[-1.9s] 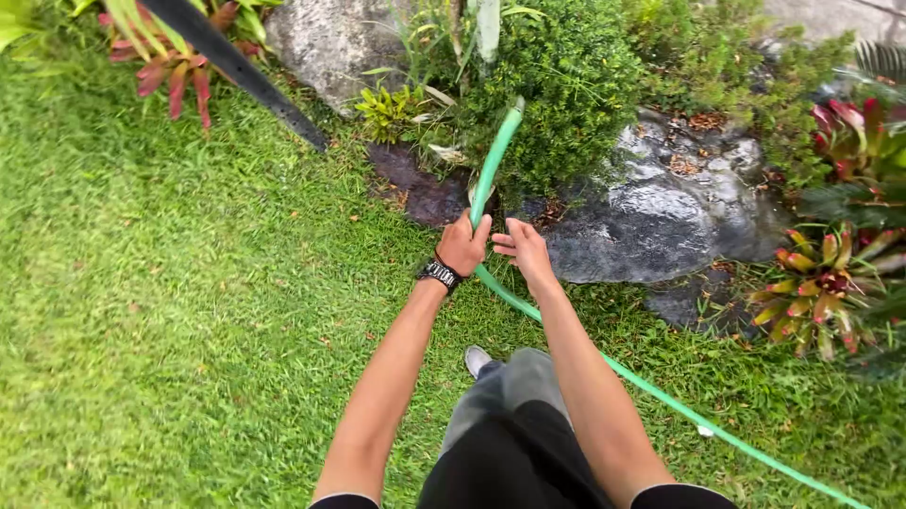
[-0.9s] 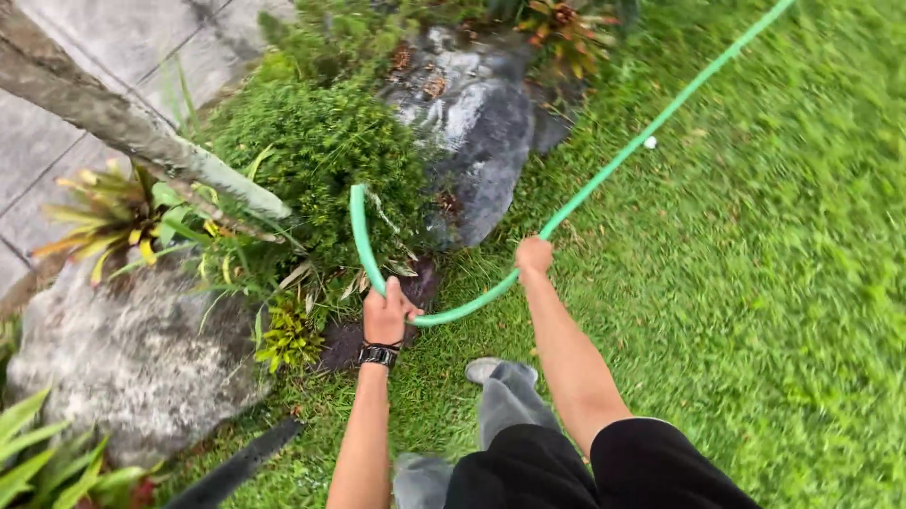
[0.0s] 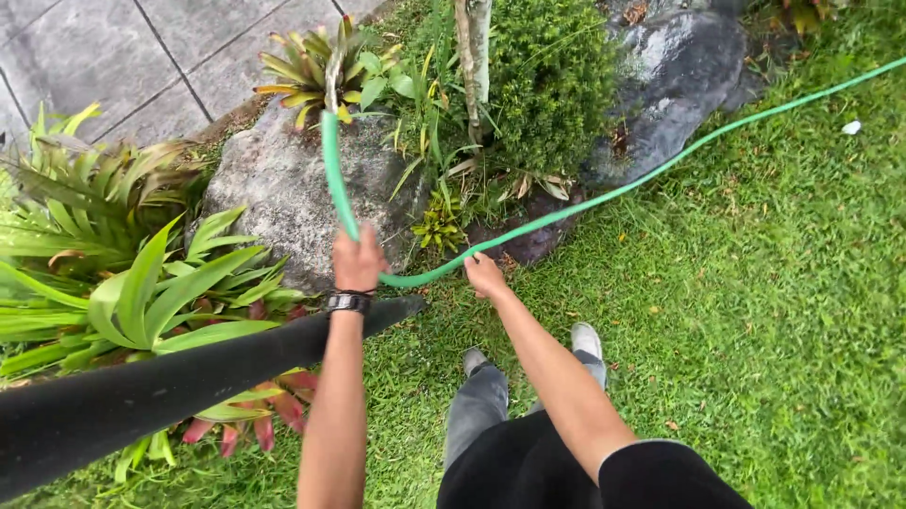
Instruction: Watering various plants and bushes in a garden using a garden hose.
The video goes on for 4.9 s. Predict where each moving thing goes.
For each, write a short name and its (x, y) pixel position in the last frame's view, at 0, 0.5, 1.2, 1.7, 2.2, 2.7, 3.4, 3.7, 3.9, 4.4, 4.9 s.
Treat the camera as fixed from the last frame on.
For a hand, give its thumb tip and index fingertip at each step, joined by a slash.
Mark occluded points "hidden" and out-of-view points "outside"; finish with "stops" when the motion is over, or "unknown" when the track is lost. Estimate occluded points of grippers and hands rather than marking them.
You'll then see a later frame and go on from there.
green garden hose: (432, 274) (555, 300) (605, 317) (635, 376) (659, 388) (673, 378) (692, 350) (694, 341) (694, 341) (697, 342) (689, 332)
left hand: (370, 223)/(371, 230) (525, 251)/(511, 256) (558, 279)/(553, 269) (577, 322)/(571, 307) (593, 331)/(587, 319) (603, 319)/(591, 311) (604, 303)/(593, 294) (606, 296)/(596, 289) (604, 298)/(592, 291) (602, 303)/(586, 298) (602, 279)/(585, 273)
right hand: (468, 259)/(471, 264) (519, 188)/(495, 200) (569, 239)/(576, 275) (588, 303)/(604, 331) (602, 321)/(610, 350) (608, 315)/(630, 345) (614, 295)/(644, 319) (617, 289)/(645, 309) (615, 289)/(644, 310) (617, 284)/(637, 305) (609, 260)/(629, 284)

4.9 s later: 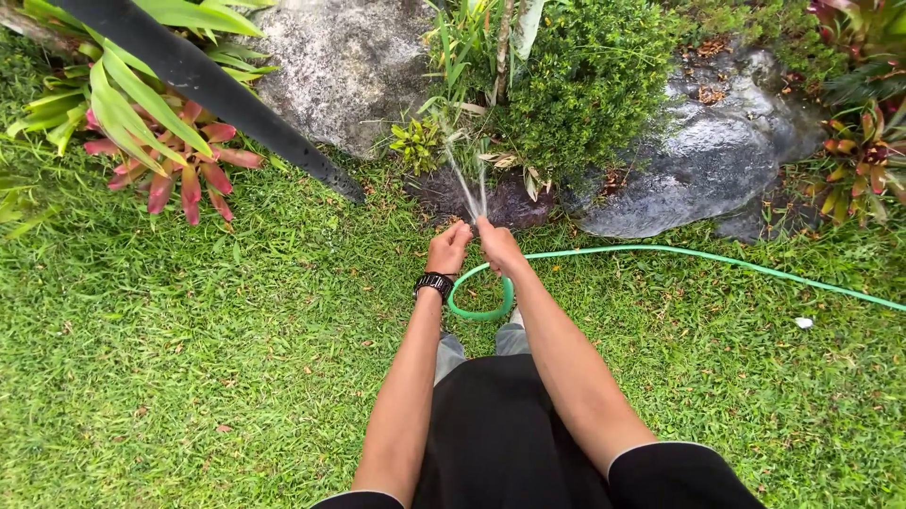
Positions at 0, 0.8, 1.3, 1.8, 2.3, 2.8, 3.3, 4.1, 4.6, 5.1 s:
green garden hose: (498, 314) (538, 303) (515, 316) (516, 323) (517, 328) (515, 324) (515, 306) (527, 336) (550, 299) (571, 289)
left hand: (466, 227)/(463, 221) (513, 219)/(508, 210) (500, 232)/(498, 225) (476, 228)/(471, 221) (477, 232)/(472, 225) (479, 233)/(474, 226) (497, 233)/(498, 220) (499, 234)/(495, 224) (532, 230)/(529, 219) (549, 227)/(545, 214)
right hand: (481, 215)/(484, 248) (543, 199)/(537, 234) (512, 222)/(508, 253) (498, 230)/(499, 262) (487, 240)/(497, 271) (490, 229)/(497, 267) (508, 217)/(506, 245) (519, 240)/(518, 271) (567, 210)/(561, 240) (599, 198)/(586, 229)

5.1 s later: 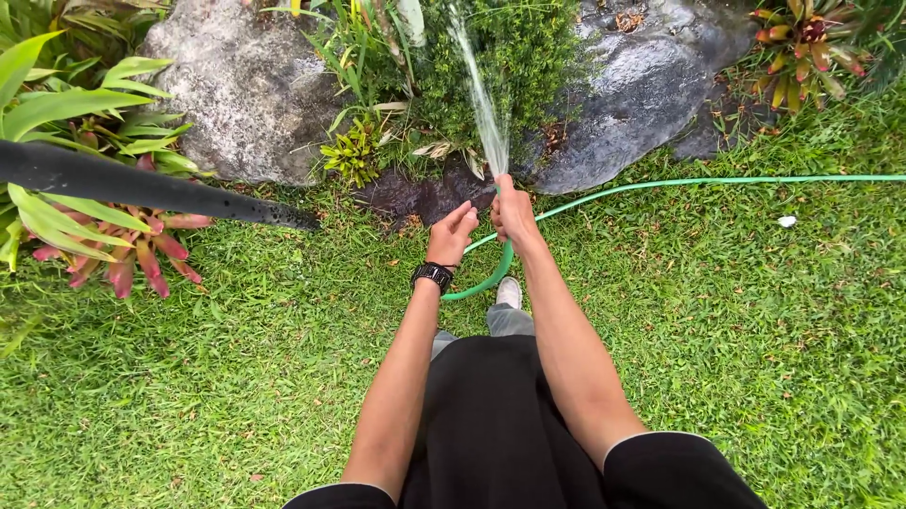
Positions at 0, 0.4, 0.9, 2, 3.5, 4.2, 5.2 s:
green garden hose: (501, 271) (534, 255) (534, 237) (424, 170) (391, 165) (411, 166) (490, 153)
left hand: (472, 214)/(468, 201) (515, 190)/(511, 178) (517, 155)/(515, 147) (381, 88)/(386, 85) (337, 95)/(344, 86) (356, 91)/(361, 86) (437, 66)/(438, 68)
right hand: (502, 176)/(499, 209) (530, 161)/(527, 194) (525, 141)/(523, 180) (392, 83)/(400, 117) (349, 83)/(364, 120) (371, 78)/(380, 112) (478, 68)/(484, 95)

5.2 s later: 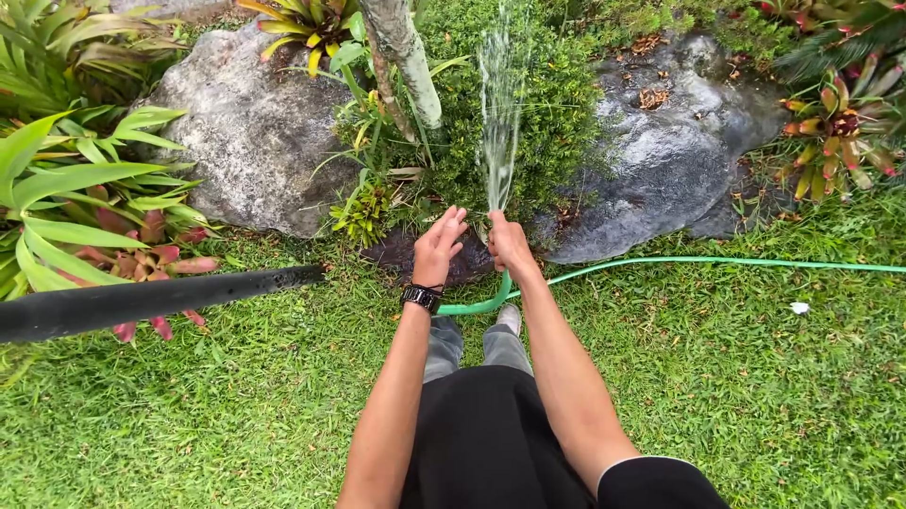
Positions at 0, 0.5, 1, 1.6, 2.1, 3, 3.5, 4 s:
green garden hose: (498, 300) (506, 309) (506, 315) (499, 311) (505, 300) (497, 310) (501, 307) (524, 316)
left hand: (451, 220)/(452, 207) (455, 232)/(454, 217) (453, 236)/(452, 221) (450, 238)/(451, 223) (454, 236)/(454, 221) (457, 237)/(456, 221) (494, 245)/(490, 227) (523, 251)/(518, 233)
right hand: (492, 212)/(497, 239) (495, 220)/(500, 247) (496, 226)/(499, 254) (493, 219)/(495, 247) (506, 209)/(505, 235) (484, 222)/(488, 247) (498, 221)/(496, 248) (527, 229)/(521, 254)

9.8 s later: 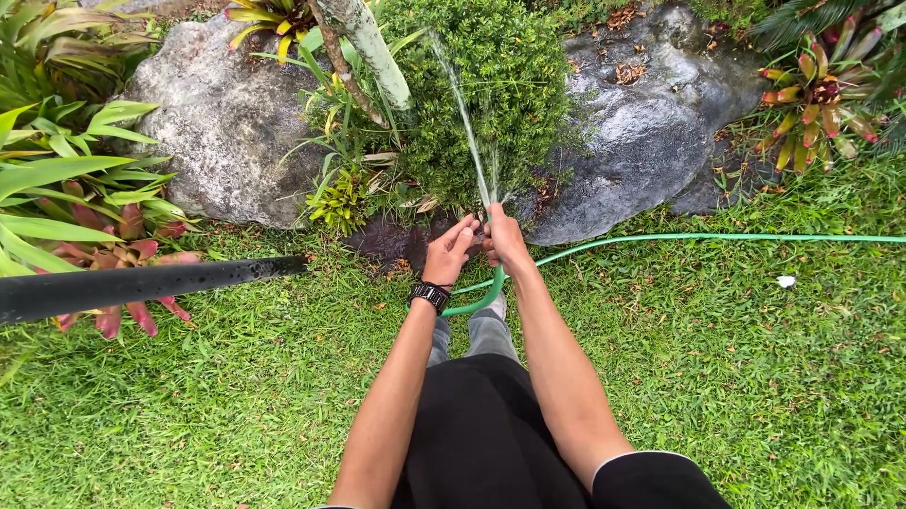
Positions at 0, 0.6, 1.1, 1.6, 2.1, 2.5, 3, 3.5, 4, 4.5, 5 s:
green garden hose: (493, 293) (494, 297) (496, 294) (511, 288) (518, 306) (531, 319) (492, 364) (464, 427) (498, 450) (562, 427) (472, 401)
left hand: (467, 230)/(468, 215) (471, 230)/(473, 217) (470, 230)/(471, 216) (479, 233)/(478, 217) (485, 246)/(486, 233) (505, 248)/(507, 234) (442, 281)/(446, 266) (434, 354)/(440, 337) (461, 379)/(466, 358) (553, 395)/(549, 359) (434, 409)/(432, 411)
right hand: (492, 207)/(489, 232) (485, 211)/(483, 239) (486, 203)/(484, 232) (498, 199)/(496, 229) (492, 220)/(494, 243) (512, 227)/(515, 255) (458, 273)/(465, 288) (444, 341)/(453, 361) (480, 369)/(481, 395) (551, 348)/(552, 377) (370, 396)/(383, 416)

